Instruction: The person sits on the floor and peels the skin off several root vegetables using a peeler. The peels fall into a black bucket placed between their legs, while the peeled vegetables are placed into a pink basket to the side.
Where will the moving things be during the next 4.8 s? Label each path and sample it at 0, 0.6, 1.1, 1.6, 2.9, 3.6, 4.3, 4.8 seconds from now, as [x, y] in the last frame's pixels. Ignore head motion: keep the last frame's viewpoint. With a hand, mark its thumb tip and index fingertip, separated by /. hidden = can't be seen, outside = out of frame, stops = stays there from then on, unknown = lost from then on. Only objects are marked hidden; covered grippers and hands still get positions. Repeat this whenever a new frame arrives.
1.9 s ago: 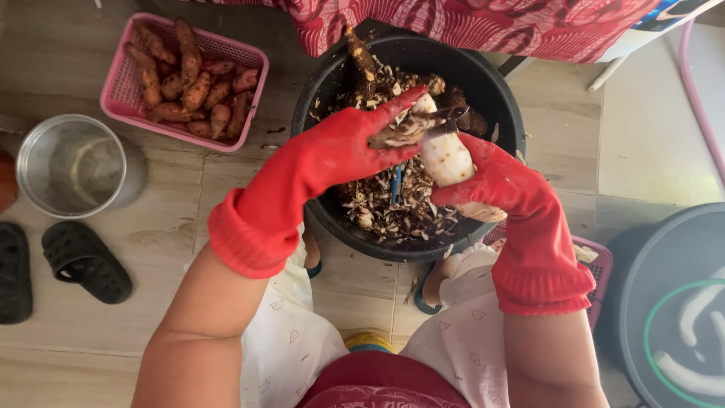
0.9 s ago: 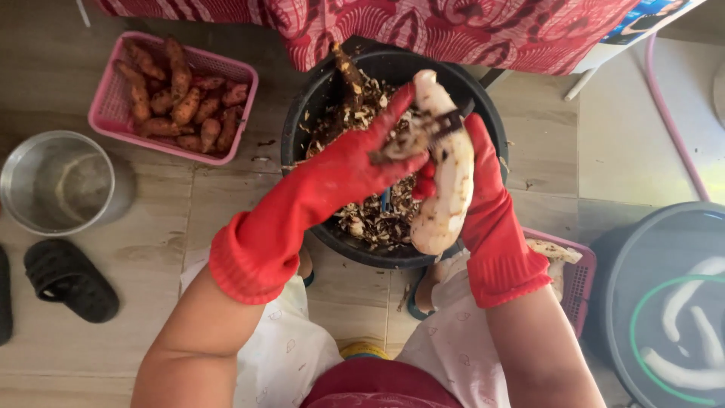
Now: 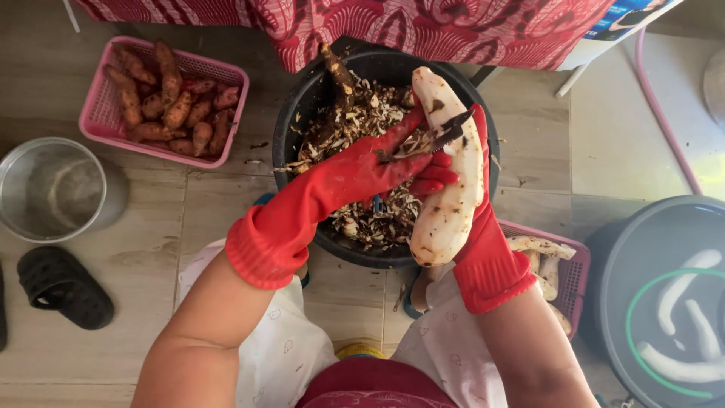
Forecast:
long peeled white cassava root: [459, 168] [460, 160] [462, 161] [429, 166] [427, 131] [436, 118] [435, 122] [426, 125]
yellow-handled metal peeler: [425, 142] [425, 121] [413, 140] [375, 93] [398, 134] [349, 165] [399, 134] [374, 162]
left hand: [421, 163]/[427, 109] [425, 143]/[429, 100] [399, 151]/[416, 107] [409, 88]/[398, 66] [396, 141]/[398, 130] [390, 141]/[399, 154] [402, 137]/[400, 125] [390, 104]/[401, 106]
right hand: [470, 124]/[431, 100] [483, 108]/[455, 134] [467, 107]/[437, 113] [431, 125]/[404, 118] [411, 134]/[425, 100] [411, 154]/[447, 80] [404, 145]/[444, 92] [417, 139]/[427, 113]

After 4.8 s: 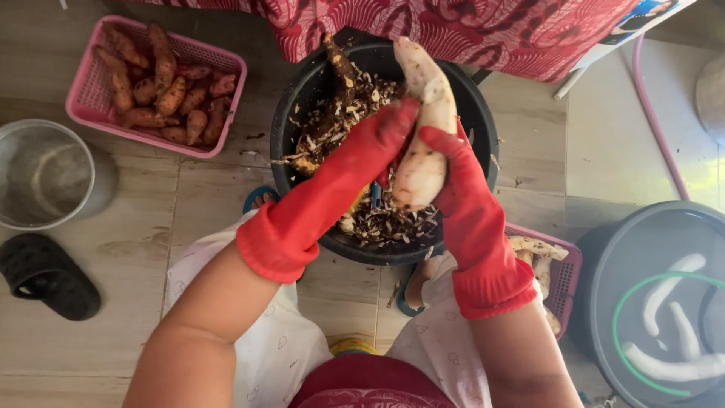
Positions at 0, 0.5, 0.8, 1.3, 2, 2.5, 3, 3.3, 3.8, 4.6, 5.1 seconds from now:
long peeled white cassava root: [433, 122] [443, 120] [444, 115] [450, 122] [453, 111] [446, 126] [459, 119] [465, 122] [477, 114] [473, 100] [486, 100]
yellow-handled metal peeler: [379, 159] [415, 129] [422, 117] [414, 127] [407, 116] [407, 119] [406, 116] [420, 133] [440, 105] [408, 72] [443, 178]
left hand: [400, 100]/[408, 102] [415, 147]/[416, 108] [422, 134]/[418, 99] [415, 142]/[415, 107] [408, 111]/[415, 114] [410, 132]/[410, 91] [399, 131]/[405, 98] [409, 154]/[420, 107] [445, 120]/[444, 72] [392, 77]/[419, 67] [433, 199]/[454, 121]
right hand: [423, 136]/[433, 110] [468, 117]/[431, 115] [475, 103]/[432, 98] [477, 110]/[435, 127] [479, 108]/[433, 113] [468, 116]/[423, 129] [481, 114]/[438, 132] [482, 115]/[443, 135] [490, 104]/[458, 110] [504, 93]/[453, 97] [508, 98]/[471, 85]

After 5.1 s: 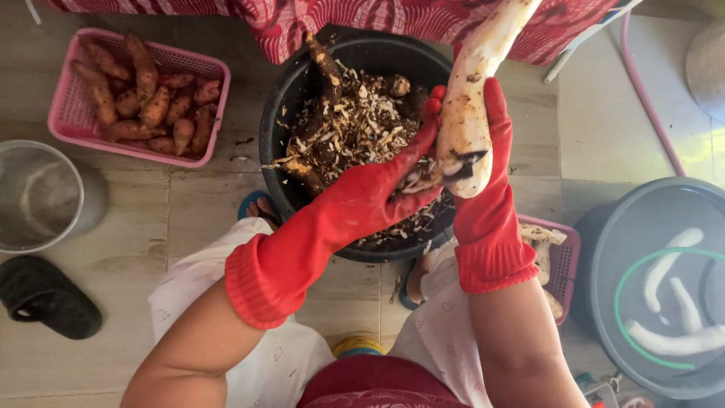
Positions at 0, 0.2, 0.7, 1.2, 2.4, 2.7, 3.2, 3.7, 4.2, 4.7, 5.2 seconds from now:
long peeled white cassava root: [470, 91] [476, 84] [471, 87] [476, 93] [486, 96] [465, 104] [441, 101] [438, 115] [545, 151] [539, 292] [526, 300]
yellow-handled metal peeler: [431, 175] [430, 124] [425, 137] [422, 137] [434, 165] [433, 173] [421, 146] [348, 115] [337, 142] [322, 149] [323, 145]
left hand: [423, 196]/[436, 116] [439, 143]/[445, 91] [426, 154]/[430, 98] [448, 148]/[438, 101] [423, 190]/[439, 103] [424, 194]/[432, 117] [395, 144]/[414, 110] [369, 92]/[358, 82] [348, 110]/[348, 101] [342, 117]/[332, 118] [341, 117]/[338, 99]
right hand: [492, 87]/[454, 77] [489, 95]/[488, 64] [478, 78]/[448, 77] outside [511, 74]/[467, 51] [481, 82]/[430, 76] [465, 82]/[420, 76] [467, 96]/[441, 70] [572, 112]/[540, 103] [546, 267]/[534, 271] [574, 236]/[569, 236]

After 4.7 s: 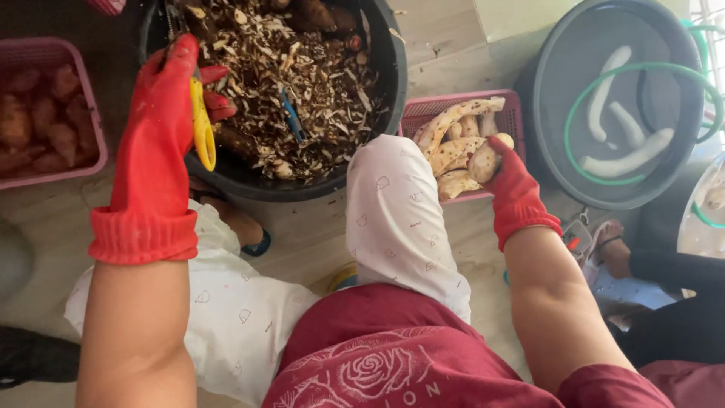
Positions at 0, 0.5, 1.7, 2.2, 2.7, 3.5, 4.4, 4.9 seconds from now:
long peeled white cassava root: [487, 161] [470, 169] stops
yellow-handled metal peeler: [193, 91] [202, 89] [232, 95] [234, 106] [207, 46] outside outside outside
short brown cassava root: [331, 19] [331, 19] [335, 24] [324, 24] outside [266, 20] [277, 33] [282, 29]
left hand: [188, 40]/[189, 51] [202, 46]/[191, 27] [160, 120]/[221, 138] [163, 87]/[228, 91] [219, 58]/[213, 69] [274, 62]/outside outside [252, 4]/outside
right hand: [490, 136]/[482, 145] [502, 91]/[499, 94] [337, 45]/[347, 7] [318, 45]/[333, 20] outside/[313, 4] [241, 39]/outside outside outside

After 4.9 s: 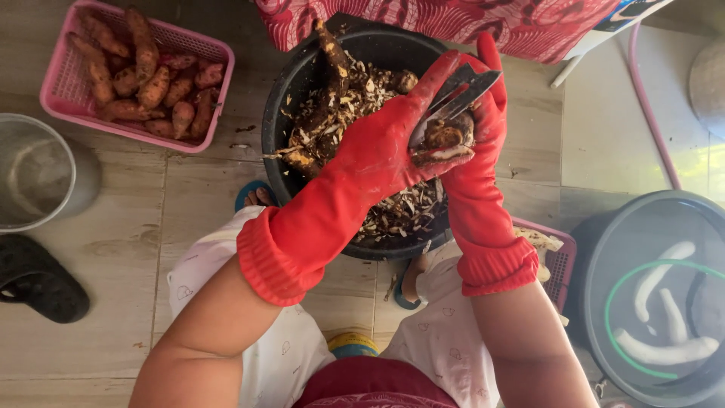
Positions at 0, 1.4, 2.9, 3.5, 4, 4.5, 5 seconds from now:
yellow-handled metal peeler: [444, 108] [442, 101] [356, 58] [448, 105] [448, 121] [446, 129] [338, 126]
short brown cassava root: [445, 134] [433, 118] [485, 81] [447, 122] [443, 133] [443, 128] [478, 117]
left hand: [444, 116]/[450, 57] [455, 147]/[450, 61] [356, 84]/[349, 20] [457, 156]/[454, 48] [458, 161]/[463, 81] [456, 148]/[467, 88] [344, 127]/[329, 109]
right hand: [471, 81]/[472, 54] [463, 76]/[464, 52] [455, 88]/[478, 52] [471, 86]/[440, 89] [468, 115]/[429, 111] [477, 109]/[434, 103] [507, 89]/[469, 98]

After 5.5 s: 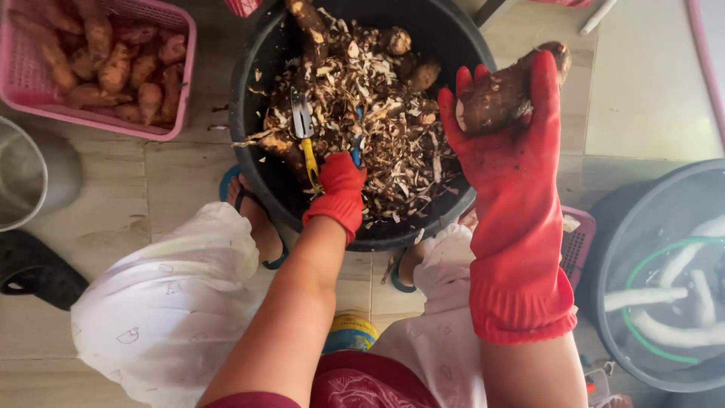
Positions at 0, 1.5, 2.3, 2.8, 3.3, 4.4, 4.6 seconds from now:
short brown cassava root: [510, 91] [405, 183] [399, 186] [389, 175] [383, 164] [389, 165] [384, 158]
blue peeler: [357, 147] [364, 252] [363, 226] [338, 206] [324, 203] [355, 208] [357, 181]
left hand: [369, 169]/[349, 165] [357, 192]/[348, 172] [357, 201]/[352, 183] [348, 185]/[342, 168] [340, 163]/[331, 142] [354, 190]/[352, 170] [357, 169]/[352, 151]
right hand: [544, 58]/[517, 71] [424, 154]/[397, 174] [414, 150]/[389, 170] [409, 149]/[386, 167] [391, 163]/[400, 147] [361, 191]/[388, 150] [362, 190]/[392, 146]

